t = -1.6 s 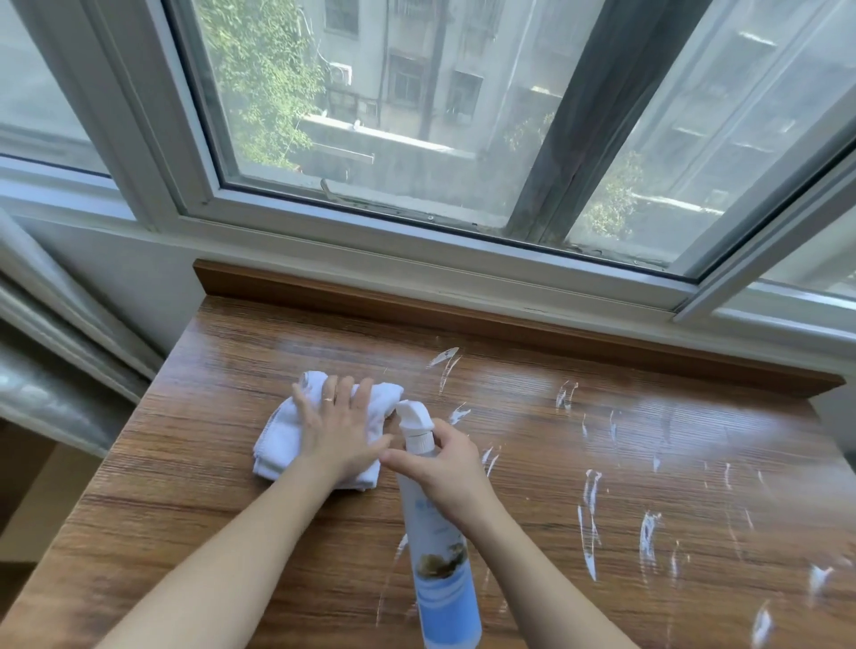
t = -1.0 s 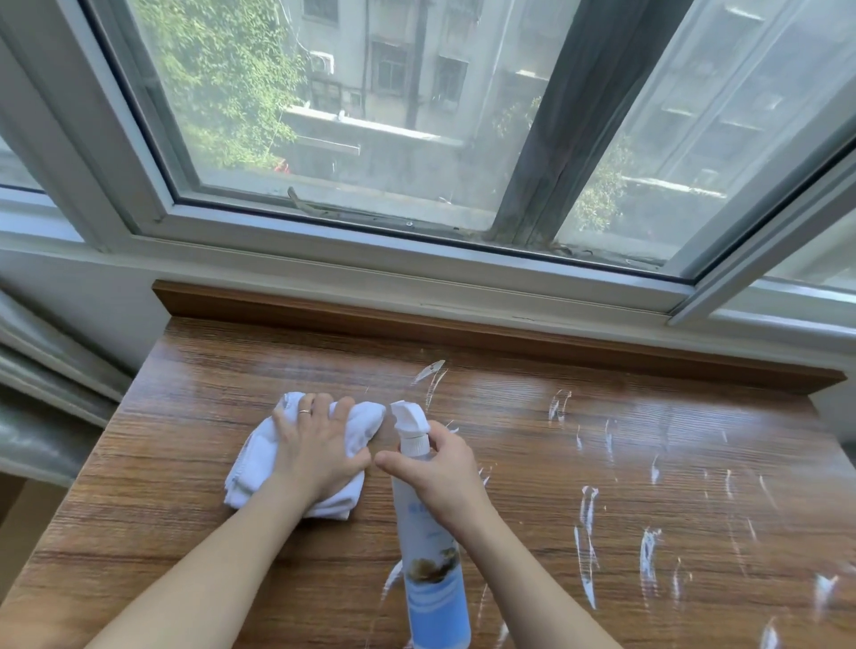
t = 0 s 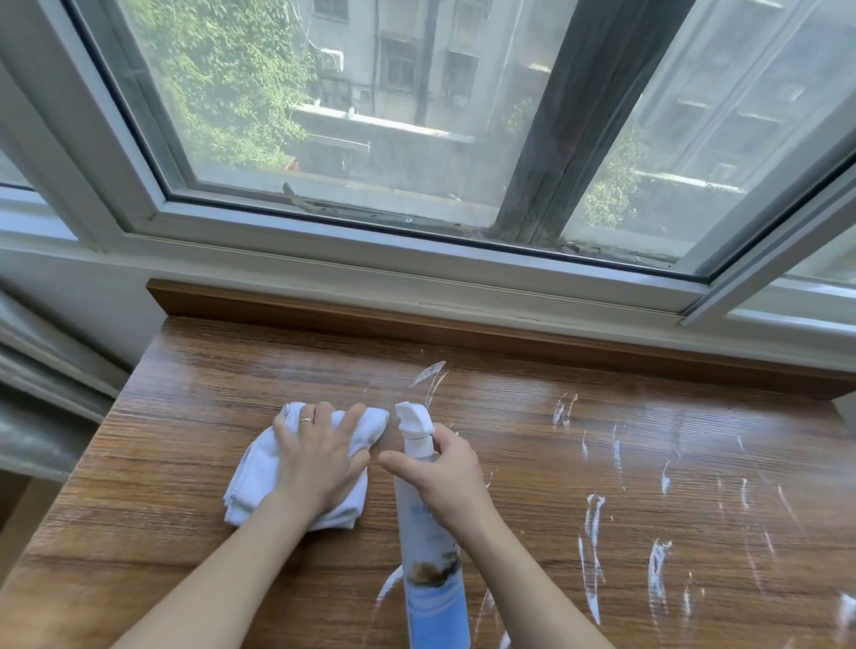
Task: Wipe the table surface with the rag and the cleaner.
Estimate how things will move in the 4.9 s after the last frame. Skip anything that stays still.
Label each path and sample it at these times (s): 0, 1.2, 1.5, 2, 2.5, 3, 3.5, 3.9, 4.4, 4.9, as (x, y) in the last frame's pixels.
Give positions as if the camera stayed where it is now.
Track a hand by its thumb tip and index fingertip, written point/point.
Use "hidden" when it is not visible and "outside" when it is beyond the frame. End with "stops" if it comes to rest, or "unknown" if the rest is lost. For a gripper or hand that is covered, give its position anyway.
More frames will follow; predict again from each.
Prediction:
white folded rag: (304, 466) (305, 452) (323, 393) (327, 401) (318, 451) (319, 451) (382, 415) (390, 388) (377, 435) (391, 388)
blue cleaner spray bottle: (431, 541) (416, 512) (428, 510) (459, 528) (466, 521) (472, 515) (485, 505) (493, 507) (486, 508) (495, 504)
left hand: (361, 445)/(349, 412) (364, 434)/(347, 415) (369, 378)/(353, 365) (374, 392)/(360, 378) (373, 438)/(358, 417) (373, 435)/(359, 415) (426, 406)/(410, 389) (438, 375)/(427, 355) (433, 422)/(419, 401) (438, 375)/(429, 352)
right hand: (378, 454)/(397, 448) (372, 430)/(389, 426) (384, 432)/(402, 434) (417, 444)/(436, 449) (429, 436)/(450, 446) (436, 432)/(453, 443) (450, 429)/(458, 432) (454, 430)/(466, 429) (449, 427)/(462, 432) (457, 426)/(470, 427)

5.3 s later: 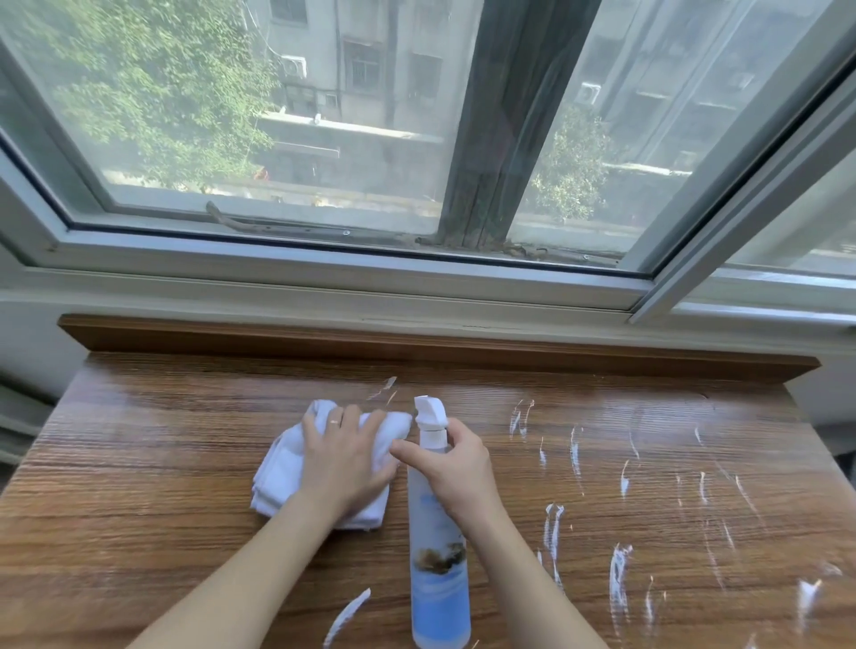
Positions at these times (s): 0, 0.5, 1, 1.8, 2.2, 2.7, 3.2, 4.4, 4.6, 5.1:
white folded rag: (329, 466) (338, 427) (336, 435) (338, 411) (329, 456) (342, 413) (334, 445) (296, 507) (298, 507) (350, 458)
blue cleaner spray bottle: (437, 527) (445, 536) (459, 538) (463, 542) (456, 532) (458, 531) (454, 541) (453, 623) (455, 625) (471, 604)
left hand: (389, 457)/(372, 422) (387, 406)/(373, 385) (390, 420)/(368, 405) (388, 387)/(376, 372) (385, 434)/(372, 420) (389, 387)/(382, 371) (389, 423)/(383, 416) (354, 481)/(329, 469) (358, 480)/(333, 470) (405, 440)/(383, 427)
right hand: (391, 446)/(415, 444) (394, 457)/(417, 451) (408, 455)/(435, 457) (410, 463)/(432, 460) (404, 452)/(431, 451) (407, 453)/(427, 448) (402, 457)/(423, 454) (405, 523)/(430, 527) (406, 527)/(432, 528) (420, 510)/(442, 509)

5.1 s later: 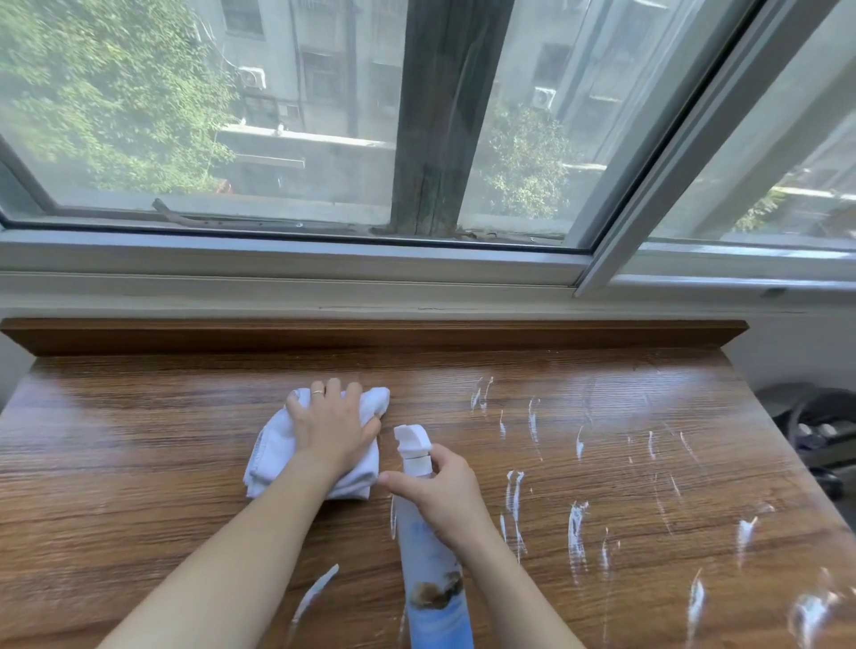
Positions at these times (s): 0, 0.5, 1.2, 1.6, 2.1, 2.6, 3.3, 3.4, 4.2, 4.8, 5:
white folded rag: (314, 443) (299, 489) (309, 442) (290, 514) (306, 470) (307, 477) (308, 435) (309, 436) (306, 468) (293, 513) (291, 512)
blue cleaner spray bottle: (431, 559) (425, 563) (436, 557) (424, 579) (421, 603) (436, 566) (441, 554) (440, 557) (430, 577) (428, 604) (424, 617)
left hand: (368, 422)/(346, 411) (360, 471)/(331, 442) (362, 423)/(341, 406) (353, 486)/(333, 468) (359, 439)/(342, 425) (367, 455)/(355, 434) (364, 403)/(356, 382) (366, 408)/(357, 390) (354, 447)/(343, 434) (354, 491)/(341, 478) (353, 489)/(339, 476)
right hand: (378, 476)/(401, 476) (373, 479)/(399, 479) (381, 474)/(416, 477) (367, 487)/(398, 491) (363, 509)/(389, 506) (383, 477)/(409, 483) (385, 465)/(415, 469) (388, 467)/(415, 472) (380, 483)/(400, 485) (378, 499)/(399, 499) (372, 509)/(394, 510)

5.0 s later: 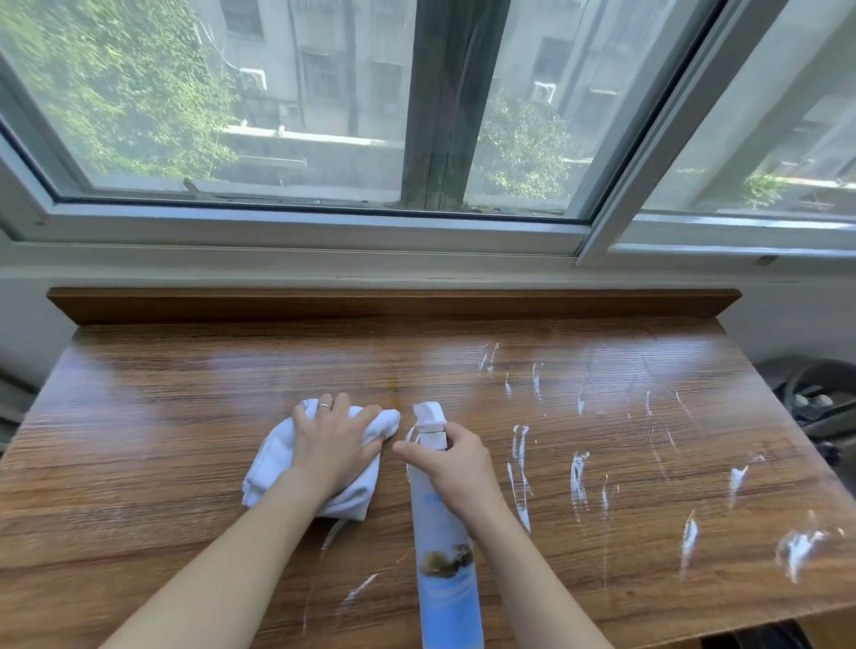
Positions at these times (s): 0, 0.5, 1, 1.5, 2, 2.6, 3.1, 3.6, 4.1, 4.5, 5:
white folded rag: (317, 459) (318, 423) (271, 492) (255, 521) (253, 525) (280, 517) (274, 600) (291, 526) (279, 612) (284, 579) (282, 579)
blue cleaner spray bottle: (443, 533) (443, 596) (477, 638) outside outside outside outside outside outside outside outside
left hand: (373, 439)/(359, 429) (375, 401)/(364, 385) (337, 453)/(326, 431) (323, 476)/(308, 447) (320, 488)/(309, 455) (346, 479)/(334, 451) (347, 568)/(316, 545) (355, 487)/(334, 475) (356, 571)/(331, 551) (357, 538)/(328, 525) (349, 541)/(325, 527)
right hand: (394, 442)/(412, 446) (390, 496)/(415, 495) (404, 539)/(433, 536) (370, 607)/(405, 598) (348, 620)/(376, 625) (345, 617)/(371, 605) (372, 593)/(395, 595) (369, 601)/(395, 601) (374, 597)/(398, 605) (360, 601)/(391, 606) (379, 635)/(413, 635)

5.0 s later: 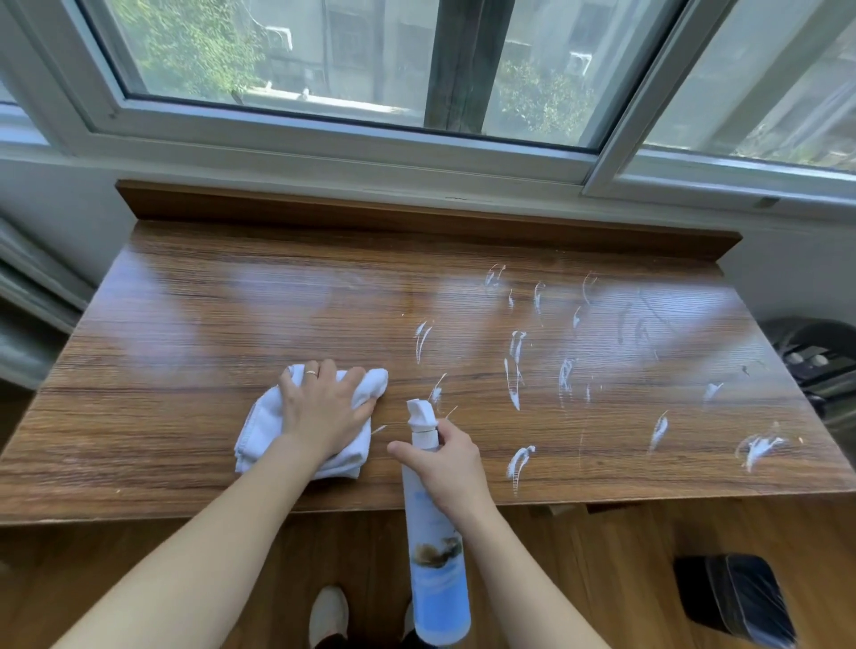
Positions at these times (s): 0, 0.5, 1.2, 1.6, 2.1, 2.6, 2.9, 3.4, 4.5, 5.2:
white folded rag: (309, 420) (303, 440) (306, 449) (305, 470) (309, 421) (283, 489) (265, 480) (282, 479) (323, 491) (330, 422)
blue cleaner spray bottle: (435, 525) (432, 518) (453, 531) (451, 538) (443, 557) (417, 574) (415, 571) (410, 558) (454, 534) (468, 553)
left hand: (365, 398)/(345, 389) (362, 412)/(341, 404) (367, 424)/(350, 414) (367, 436)/(346, 424) (368, 391)/(356, 376) (348, 462)/(331, 445) (331, 452)/(312, 437) (352, 449)/(319, 441) (386, 463)/(368, 449) (386, 393)/(359, 380)
right hand: (388, 443)/(415, 449) (378, 440)/(402, 440) (400, 451)/(425, 449) (394, 464)/(414, 456) (392, 474)/(415, 471) (367, 487)/(389, 484) (373, 482)/(399, 492) (379, 477)/(396, 478) (415, 453)/(431, 451) (423, 471)/(442, 465)

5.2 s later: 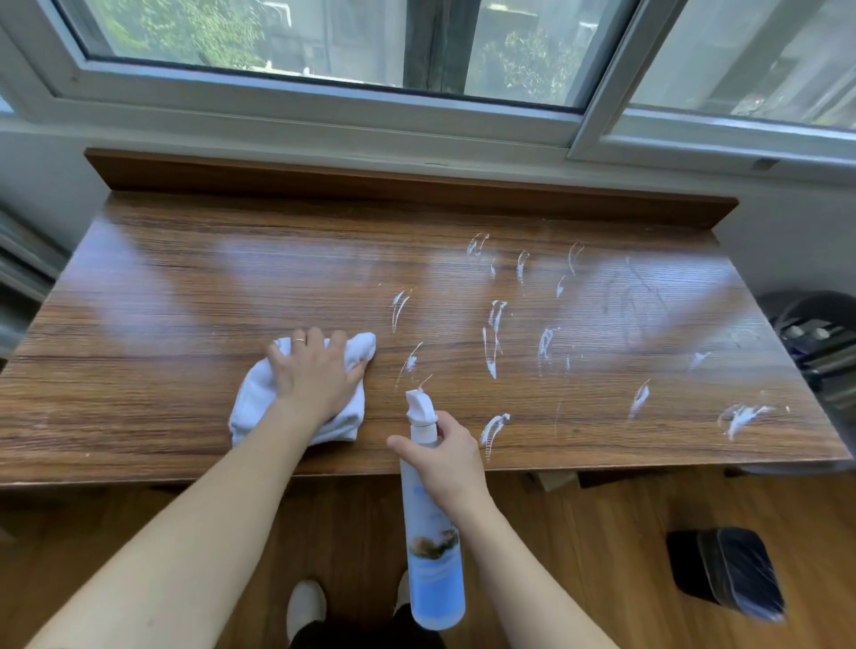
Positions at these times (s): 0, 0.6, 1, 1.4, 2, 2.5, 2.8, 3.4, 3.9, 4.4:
white folded rag: (301, 389) (303, 395) (310, 388) (305, 440) (319, 441) (359, 375) (361, 388) (361, 424) (368, 401) (369, 402)
blue cleaner spray bottle: (431, 514) (445, 508) (465, 524) (472, 524) (473, 503) (483, 499) (495, 493) (494, 492) (498, 493) (491, 468)
left hand: (359, 361)/(332, 348) (361, 364)/(338, 353) (367, 359)/(343, 350) (363, 410)/(336, 403) (381, 409)/(355, 400) (407, 349)/(387, 343) (413, 364)/(391, 358) (419, 393)/(395, 382) (423, 374)/(403, 362) (424, 371)/(402, 364)
right hand: (387, 434)/(408, 429) (401, 429)/(420, 423) (419, 446)/(437, 443) (424, 446)/(439, 442) (431, 428)/(443, 419) (436, 426)/(448, 419) (450, 422)/(463, 417) (443, 426)/(457, 419) (452, 419)/(467, 416) (443, 399)/(458, 402)

